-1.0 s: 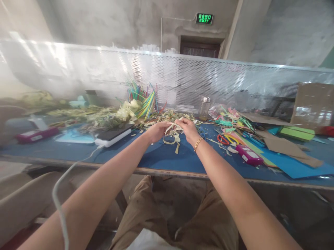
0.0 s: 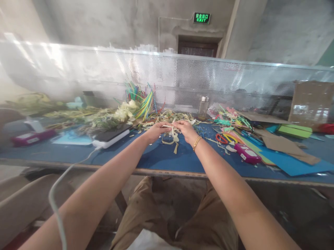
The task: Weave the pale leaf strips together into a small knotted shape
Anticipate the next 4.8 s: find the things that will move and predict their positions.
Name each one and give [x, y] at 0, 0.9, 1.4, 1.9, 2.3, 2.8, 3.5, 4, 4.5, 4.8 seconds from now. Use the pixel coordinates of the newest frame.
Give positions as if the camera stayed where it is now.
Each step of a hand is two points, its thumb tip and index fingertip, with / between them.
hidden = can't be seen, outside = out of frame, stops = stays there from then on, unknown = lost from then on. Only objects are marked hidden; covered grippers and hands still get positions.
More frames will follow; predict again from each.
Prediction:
left hand: [173, 130]/[172, 128] [170, 125]/[171, 127] [172, 128]/[172, 127] [170, 125]/[169, 123] [170, 124]/[170, 125] [170, 126]/[170, 126] [169, 125]/[167, 127] [169, 123]/[169, 127] [170, 125]/[171, 126] [172, 127]/[170, 130]

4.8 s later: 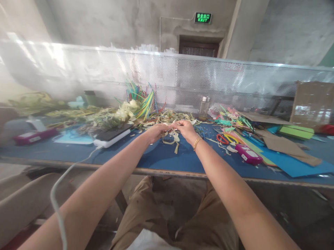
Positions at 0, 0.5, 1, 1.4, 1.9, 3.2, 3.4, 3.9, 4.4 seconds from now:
left hand: [172, 127]/[171, 130] [172, 127]/[170, 128] [169, 124]/[168, 125] [172, 126]/[169, 126] [169, 125]/[166, 123] [169, 124]/[165, 121] [171, 125]/[168, 122] [172, 126]/[170, 124] [173, 126]/[171, 125]

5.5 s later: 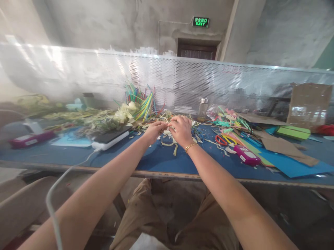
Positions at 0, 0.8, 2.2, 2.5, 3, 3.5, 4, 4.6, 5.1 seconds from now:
right hand: [169, 128]/[169, 127] [170, 125]/[172, 127] [170, 127]/[170, 128] [171, 126]/[170, 127] [172, 125]/[173, 126] [174, 121]/[172, 125] [170, 124]/[170, 126] [170, 125]/[169, 126] [170, 129]/[172, 127]

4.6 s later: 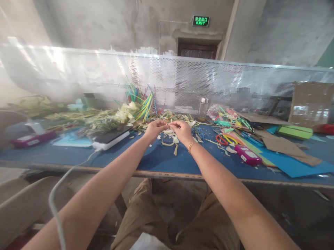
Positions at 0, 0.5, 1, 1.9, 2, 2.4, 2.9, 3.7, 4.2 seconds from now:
pale leaf strips: [169, 125] [170, 126] [171, 128] [173, 130] [174, 131] [173, 131] [172, 129] [170, 126] [169, 126]
left hand: [170, 127]/[167, 126] [171, 131]/[169, 126] [171, 132]/[171, 127] [175, 137]/[172, 134] [175, 138]/[173, 135] [174, 129]/[173, 132] [172, 128]/[169, 130] [167, 123]/[163, 126] [171, 128]/[169, 124]

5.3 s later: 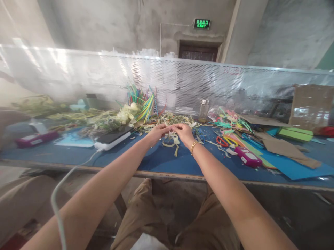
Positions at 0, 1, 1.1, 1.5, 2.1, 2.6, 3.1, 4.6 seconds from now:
left hand: [173, 128]/[171, 131] [174, 132]/[173, 134] [174, 132]/[173, 134] [175, 134]/[173, 135] [173, 131]/[170, 131] stops

